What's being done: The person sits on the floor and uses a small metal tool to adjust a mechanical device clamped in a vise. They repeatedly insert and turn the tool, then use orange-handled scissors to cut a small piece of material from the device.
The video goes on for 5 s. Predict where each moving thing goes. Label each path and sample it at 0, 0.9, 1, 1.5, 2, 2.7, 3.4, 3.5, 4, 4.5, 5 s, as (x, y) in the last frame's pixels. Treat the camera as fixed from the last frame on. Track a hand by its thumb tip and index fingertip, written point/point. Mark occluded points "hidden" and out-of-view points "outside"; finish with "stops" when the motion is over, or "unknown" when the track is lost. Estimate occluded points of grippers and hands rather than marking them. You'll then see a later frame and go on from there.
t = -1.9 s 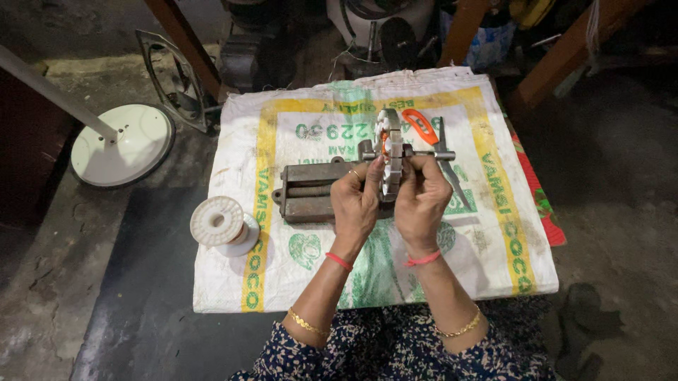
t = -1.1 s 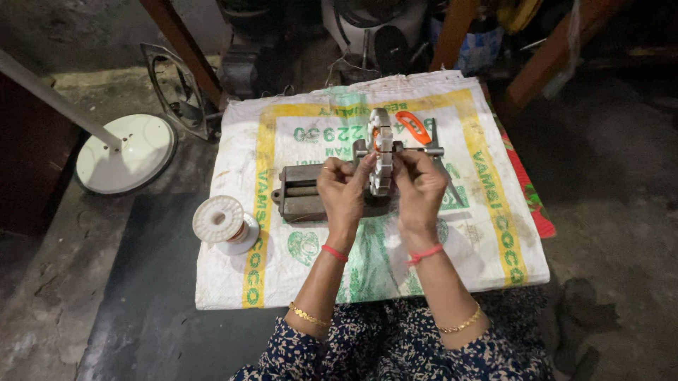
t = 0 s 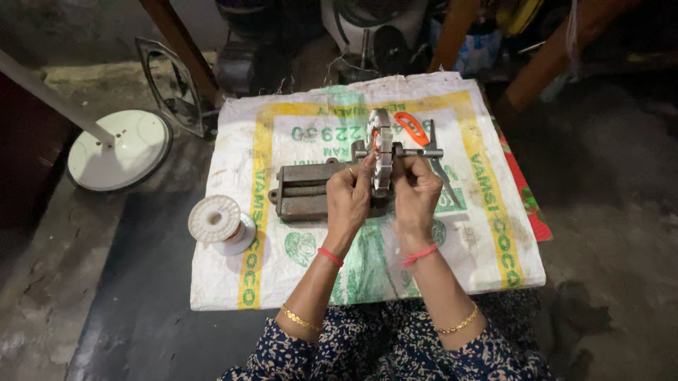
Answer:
left hand: (371, 156)/(371, 183) (367, 161)/(374, 169) (368, 161)/(374, 165) (341, 156)/(352, 181) (307, 169)/(317, 184) (318, 181)/(322, 190) (395, 193)/(347, 128) (396, 179)/(354, 112) (399, 171)/(382, 98) (402, 162)/(380, 97) (401, 161)/(380, 95)
right hand: (393, 157)/(391, 169) (370, 169)/(384, 163) (372, 170)/(385, 162) (422, 165)/(409, 157) (413, 164)/(434, 137) (432, 164)/(458, 147) (392, 201)/(386, 186) (393, 199)/(385, 186) (404, 191)/(397, 196) (414, 162)/(428, 160) (418, 162)/(426, 157)

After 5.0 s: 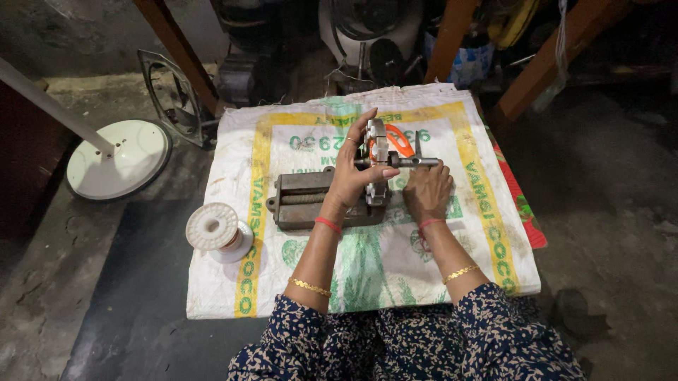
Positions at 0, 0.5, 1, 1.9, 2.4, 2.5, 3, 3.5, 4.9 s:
orange-handled scissors: (413, 158) (413, 157) (413, 155) (420, 136) (412, 129) (415, 127) (405, 123) (401, 123) (415, 156)
right hand: (413, 173)/(421, 168) (412, 172)/(418, 168) (421, 172)/(423, 166) (408, 138)/(417, 129) (415, 124)/(406, 131) (425, 118)/(412, 129) (417, 112)/(402, 128) (412, 114)/(397, 132) (417, 167)/(423, 154)

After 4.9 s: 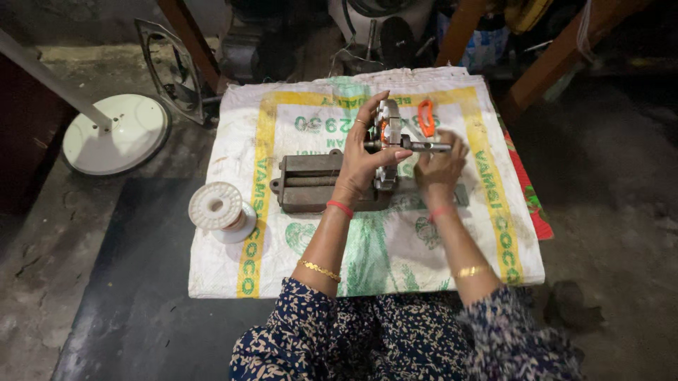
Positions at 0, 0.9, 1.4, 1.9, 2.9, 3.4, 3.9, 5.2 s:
orange-handled scissors: (430, 139) (431, 140) (431, 140) (431, 140) (431, 140) (426, 141) (422, 142) (422, 176)
left hand: (407, 156)/(386, 93) (406, 156)/(386, 94) (404, 153)/(385, 93) (409, 154)/(387, 93) (400, 181)/(387, 89) stops
right hand: (426, 152)/(434, 138) (398, 177)/(394, 194) (402, 179)/(399, 173) (402, 181)/(392, 177) (399, 185)/(397, 179) (422, 140)/(432, 131) (417, 159)/(425, 147) (419, 165)/(411, 160)

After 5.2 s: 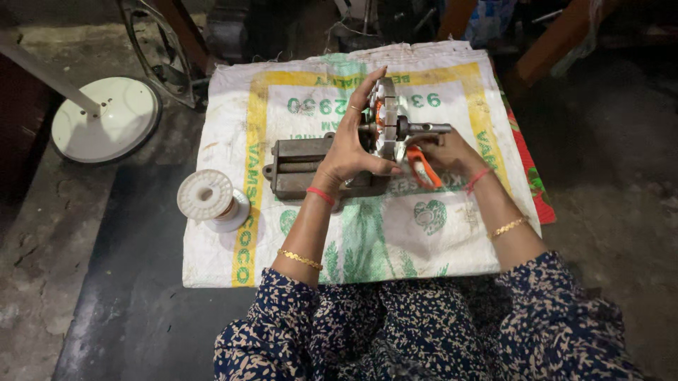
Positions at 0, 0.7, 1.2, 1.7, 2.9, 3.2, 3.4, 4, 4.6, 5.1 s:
orange-handled scissors: (418, 159) (421, 147) (406, 124) (402, 123) (410, 122) (445, 139) (441, 142) (440, 154) (440, 167) (440, 167)
right hand: (417, 147)/(409, 142) (406, 125)/(416, 135) (397, 109)/(413, 106) (395, 108)/(407, 107) (405, 125)/(409, 119) (441, 139)/(433, 131) (438, 133)/(429, 127) (393, 158)/(385, 170) (395, 174)/(393, 169) (396, 171)/(398, 162)

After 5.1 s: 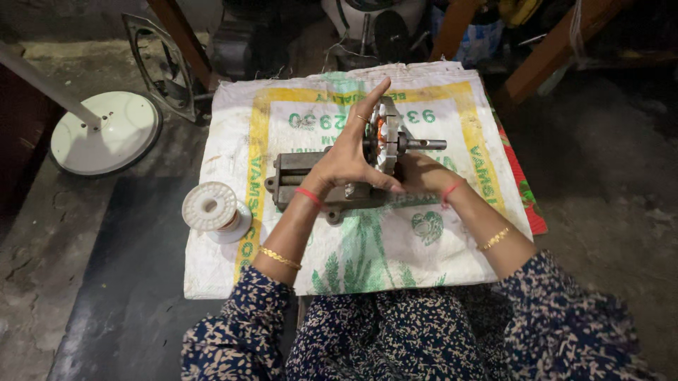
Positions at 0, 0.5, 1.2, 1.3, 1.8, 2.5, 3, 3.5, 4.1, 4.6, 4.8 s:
round metal stator with shaft: (387, 141) (386, 142) (386, 136) (385, 136) (389, 135) (387, 131) (377, 128) (375, 132) (374, 126) (377, 132) (374, 134)
grey metal vise: (323, 182) (325, 181) (330, 182) (330, 182) (331, 178) (333, 175) (329, 176) (337, 178) (337, 179) (332, 181) (330, 183)
left hand: (397, 190)/(383, 81) (386, 190)/(392, 94) (392, 180)/(393, 86) (391, 178)/(394, 85) (392, 180)/(397, 87) (393, 175)/(398, 81) (388, 172)/(380, 74) (382, 163)/(389, 82) (382, 156)/(385, 82) (387, 160)/(383, 87) (385, 157)/(384, 91)
right hand: (394, 186)/(397, 177) (391, 189)/(392, 179) (396, 190)/(398, 180) (393, 190)/(399, 182) (397, 183)/(399, 178) (393, 185)/(394, 179) (393, 188)/(390, 181) (408, 183)/(403, 174) (397, 181)/(398, 175) stops

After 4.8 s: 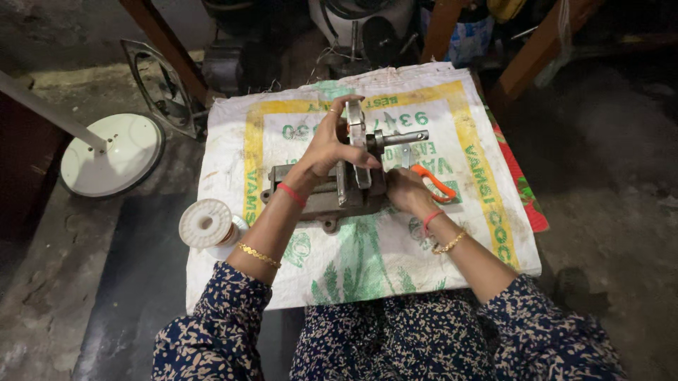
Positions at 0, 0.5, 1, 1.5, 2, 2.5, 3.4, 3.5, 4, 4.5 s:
orange-handled scissors: (413, 164) (413, 164) (413, 164) (413, 164) (409, 164) (440, 150) (409, 144) (410, 142) (399, 145) (387, 137)
left hand: (370, 163)/(365, 98) (370, 163)/(364, 97) (374, 167)/(360, 92) (371, 171)/(351, 98) stops
right hand: (391, 181)/(389, 184) (390, 182)/(390, 183) (386, 178)/(386, 179) (386, 182)/(385, 183) (391, 172)/(408, 160) (431, 148)/(435, 145) (401, 145)/(413, 149) (402, 146)/(413, 149) (394, 148)/(399, 150) (379, 137)/(390, 140)

